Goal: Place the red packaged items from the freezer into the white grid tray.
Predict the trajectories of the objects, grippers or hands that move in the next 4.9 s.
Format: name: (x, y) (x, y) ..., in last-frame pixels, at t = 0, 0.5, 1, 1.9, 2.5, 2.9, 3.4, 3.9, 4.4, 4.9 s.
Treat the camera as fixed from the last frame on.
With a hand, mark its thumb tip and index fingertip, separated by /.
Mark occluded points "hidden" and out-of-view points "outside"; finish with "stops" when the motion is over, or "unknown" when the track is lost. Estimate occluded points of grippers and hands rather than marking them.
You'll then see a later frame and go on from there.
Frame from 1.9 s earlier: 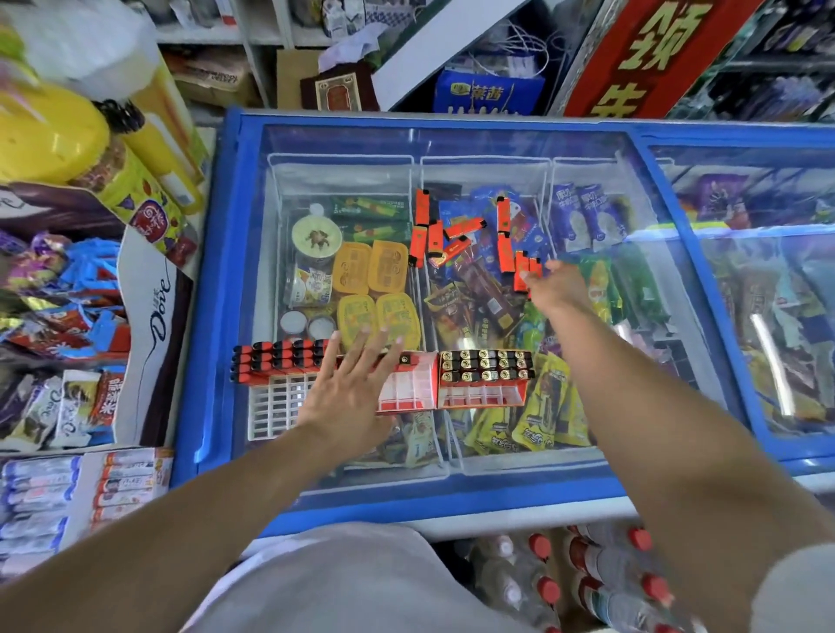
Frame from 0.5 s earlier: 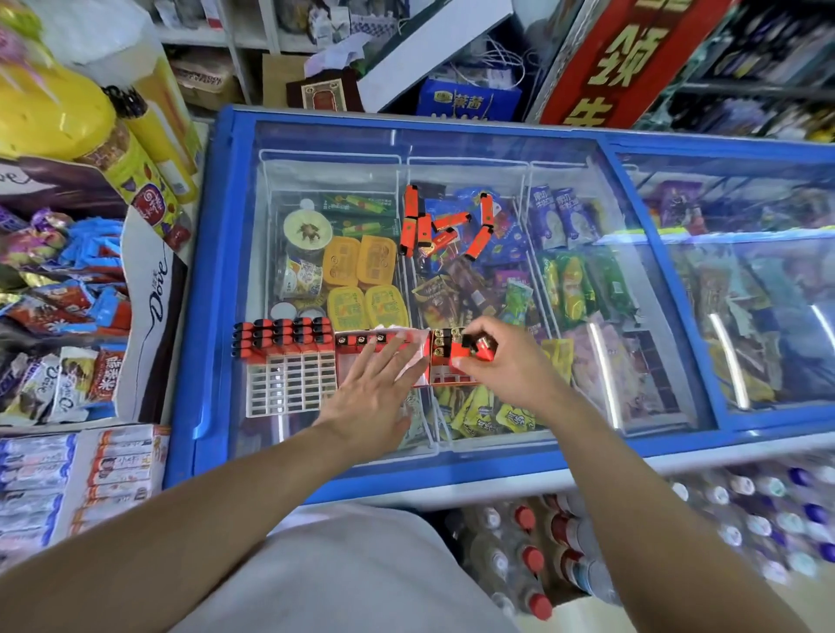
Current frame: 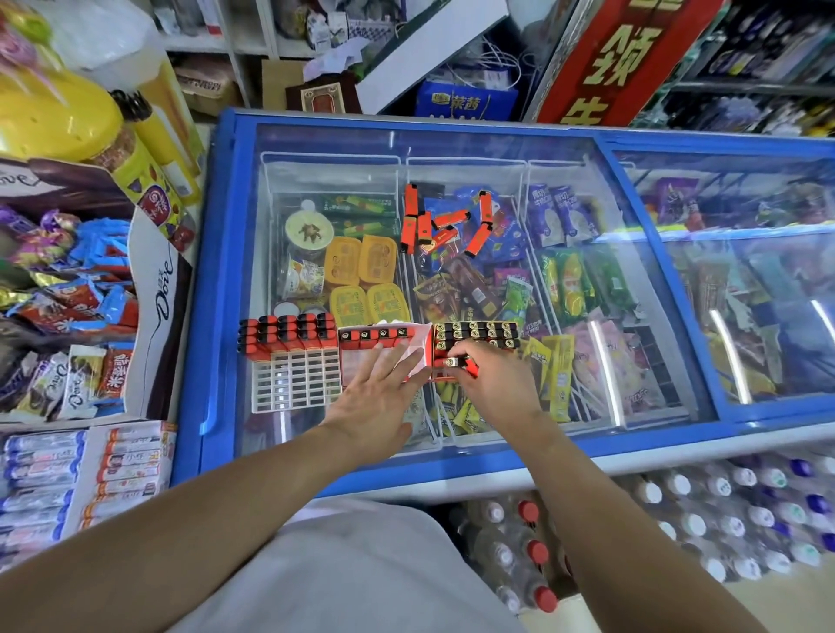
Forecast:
red lighter: (478, 240) (478, 240) (478, 240) (478, 240) (478, 240) (478, 240) (478, 240) (462, 253) (460, 273) (503, 354)
left hand: (416, 416)/(428, 357) (423, 408)/(444, 350) (419, 411)/(441, 350) (416, 414)/(441, 351) (418, 416)/(441, 352) (417, 415)/(442, 352) (398, 375)/(401, 308) (387, 379)/(390, 310) (386, 380)/(393, 311) (430, 412)/(455, 350)
right hand: (445, 365)/(450, 354) (449, 358)/(456, 346) (487, 362)/(484, 364) (462, 366)/(479, 359) (467, 364)/(477, 345) (468, 363)/(470, 350) (474, 259)/(475, 243) (451, 263)/(458, 257) (456, 265)/(459, 246) (497, 363)/(504, 349)

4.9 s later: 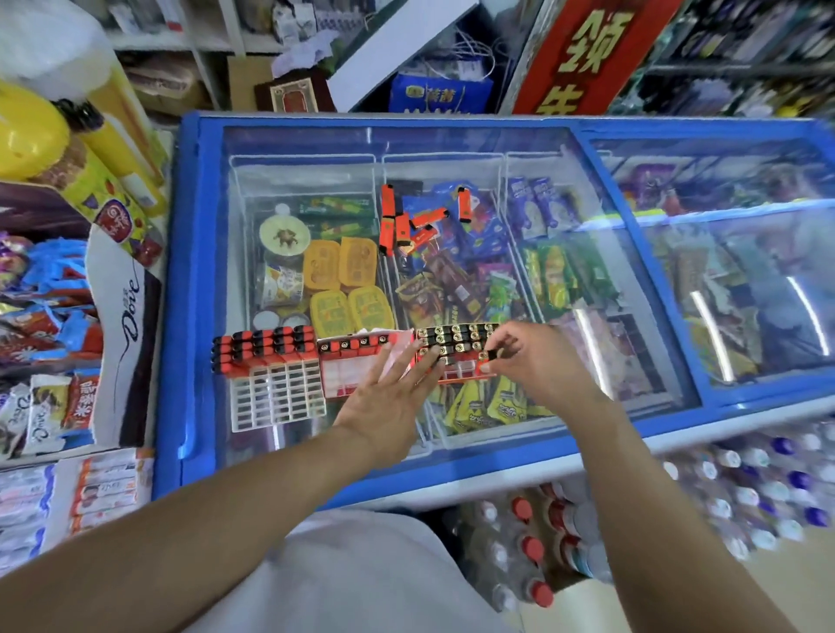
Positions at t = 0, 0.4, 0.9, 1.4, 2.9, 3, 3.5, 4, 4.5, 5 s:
red lighter: (386, 236) (386, 236) (386, 236) (386, 236) (358, 281) (365, 284) stops
red lighter: (403, 230) (403, 230) (403, 230) (402, 226) (370, 277) (364, 309) (365, 352) (412, 335) stops
red lighter: (487, 358) (471, 365) (464, 347) hidden hidden hidden hidden hidden hidden hidden
left hand: (416, 420)/(438, 356) (412, 417)/(440, 353) (418, 414)/(435, 351) (363, 384)/(354, 311) (339, 380)/(324, 331) (338, 360)/(323, 323) (355, 375)/(349, 346) (346, 402)/(336, 336) stops
right hand: (481, 367)/(487, 353) (468, 369)/(471, 356) (465, 341)/(468, 338) (395, 230)/(410, 224) (363, 285)/(363, 284) (352, 321)/(355, 315) (349, 371)/(348, 329) (405, 332)/(413, 319) (397, 336)/(404, 317) (398, 336)/(405, 317)

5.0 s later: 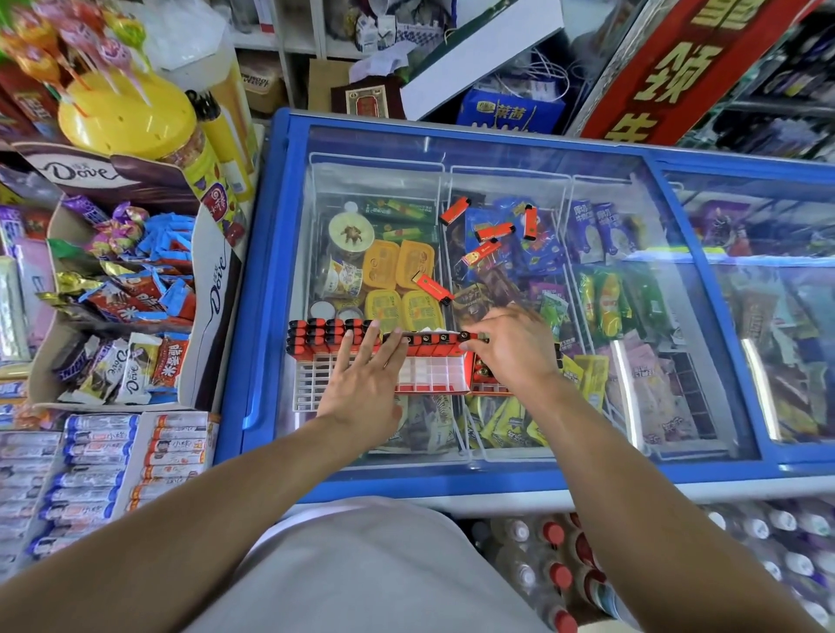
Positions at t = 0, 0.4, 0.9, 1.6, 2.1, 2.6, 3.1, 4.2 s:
red lighter: (432, 287) (432, 287) (431, 288) (437, 278) (416, 341) (407, 358) stops
left hand: (400, 397)/(402, 329) (400, 398)/(402, 330) (398, 401)/(402, 332) (356, 401)/(353, 326) (361, 402)/(350, 324) stops
right hand: (460, 342)/(468, 325) (460, 343)/(467, 326) (443, 315)/(447, 302) (438, 288)/(433, 277) (412, 336)/(427, 333) (389, 355)/(419, 341) (386, 369)/(409, 354) (399, 356)/(405, 346)

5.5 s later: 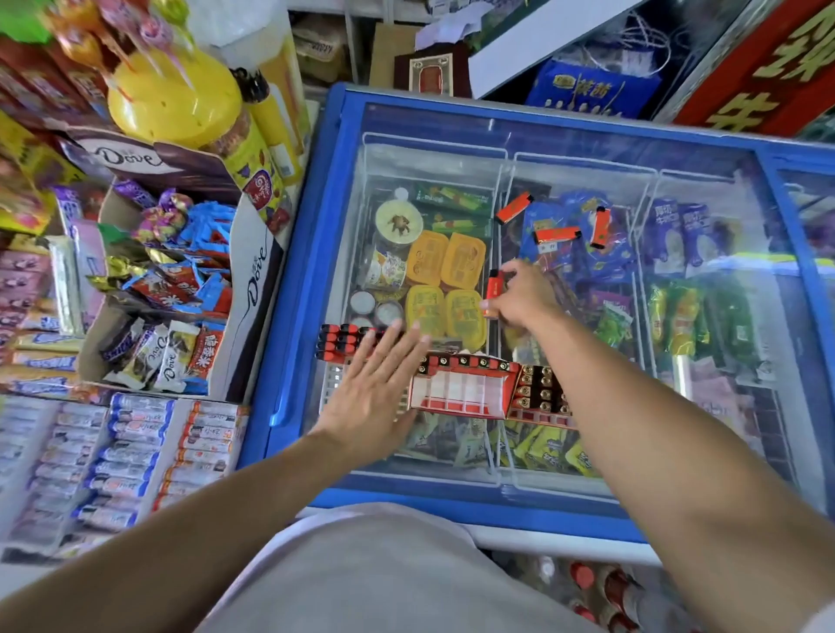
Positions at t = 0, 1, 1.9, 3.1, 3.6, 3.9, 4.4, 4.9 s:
red lighter: (514, 207) (514, 207) (514, 207) (450, 277) (458, 293) (559, 328) (602, 417) (595, 419)
red lighter: (494, 294) (351, 359) hidden hidden hidden hidden hidden hidden
left hand: (416, 407)/(421, 334) (340, 412)/(311, 331) (389, 380)/(363, 289) (371, 377)/(352, 297) (347, 410)/(332, 334) (396, 415)/(404, 343) (435, 437)/(461, 369) (438, 441)/(450, 393)
right hand: (483, 304)/(501, 271) (348, 364)/(354, 351) (497, 266)/(490, 243) (438, 280)/(468, 255) (455, 290)/(463, 262) (551, 323)/(557, 290) (602, 426)/(603, 409) (586, 419)/(593, 406)

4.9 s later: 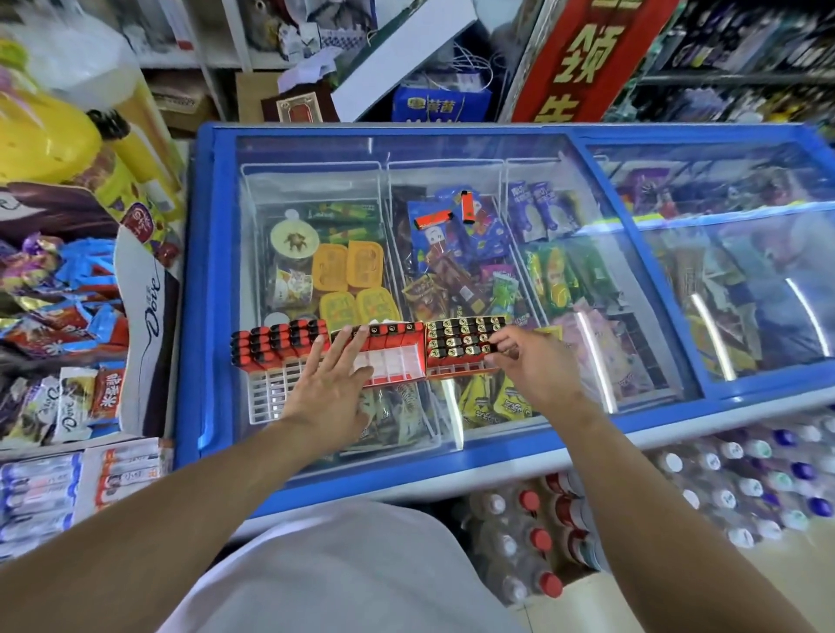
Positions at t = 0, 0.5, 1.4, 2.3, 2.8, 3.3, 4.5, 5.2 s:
red lighter: (433, 218) (433, 218) (422, 244) (353, 335) (480, 325) (510, 347) hidden hidden
red lighter: (467, 207) (467, 207) (467, 207) (467, 207) (467, 207) (467, 207) (451, 203) (401, 258)
left hand: (370, 410)/(372, 367) (387, 389)/(390, 333) (375, 376)/(372, 305) (307, 401)/(277, 331) (334, 394)/(317, 327) (423, 401)/(452, 340) (398, 367)/(386, 300) (383, 378)/(384, 314)
right hand: (486, 352)/(489, 341) (467, 279)/(462, 262) (427, 256)/(430, 245) (346, 335)/(348, 316) (481, 315)/(482, 307) (508, 353)/(506, 340) (440, 231)/(451, 213) (402, 264)/(402, 247)

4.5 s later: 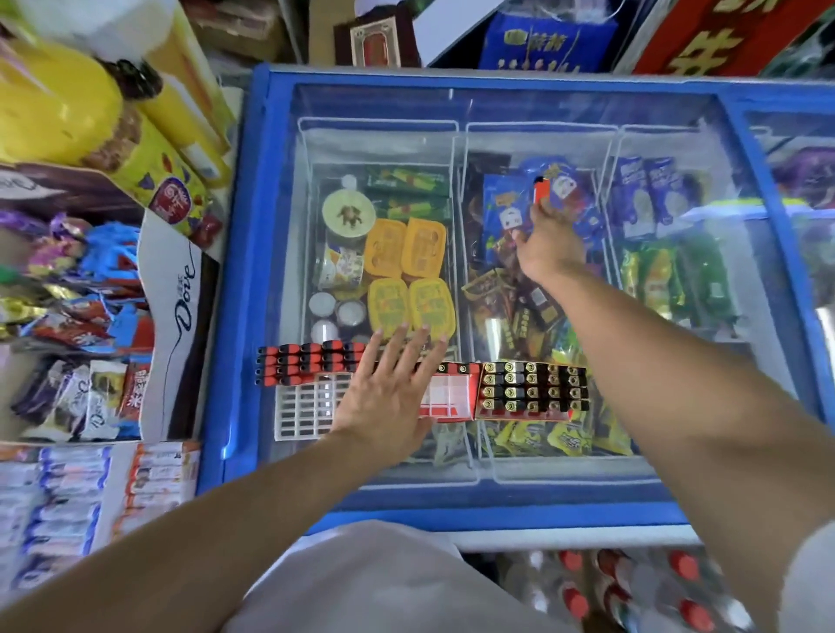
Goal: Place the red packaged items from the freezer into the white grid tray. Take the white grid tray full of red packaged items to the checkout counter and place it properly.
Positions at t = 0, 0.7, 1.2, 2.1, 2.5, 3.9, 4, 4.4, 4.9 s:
white grid tray of red lighters: (308, 389) (308, 389) (308, 389) (308, 389) (308, 389) (294, 468) (288, 479) (153, 611) outside
red lighter: (540, 193) (464, 278) (530, 454) (497, 425) hidden hidden hidden hidden hidden
left hand: (442, 407)/(438, 329) (422, 422)/(433, 349) (421, 481)/(444, 416) (379, 495)/(400, 431) (379, 488)/(395, 430) (298, 489)/(276, 471) (287, 495)/(265, 473) outside/(135, 600) outside
right hand: (520, 230)/(537, 205) (464, 287)/(468, 266) (530, 433)/(541, 420) (499, 424)/(505, 417) (488, 411)/(504, 422) (351, 476)/(360, 434) (345, 485)/(351, 444) (230, 594)/(217, 555) outside

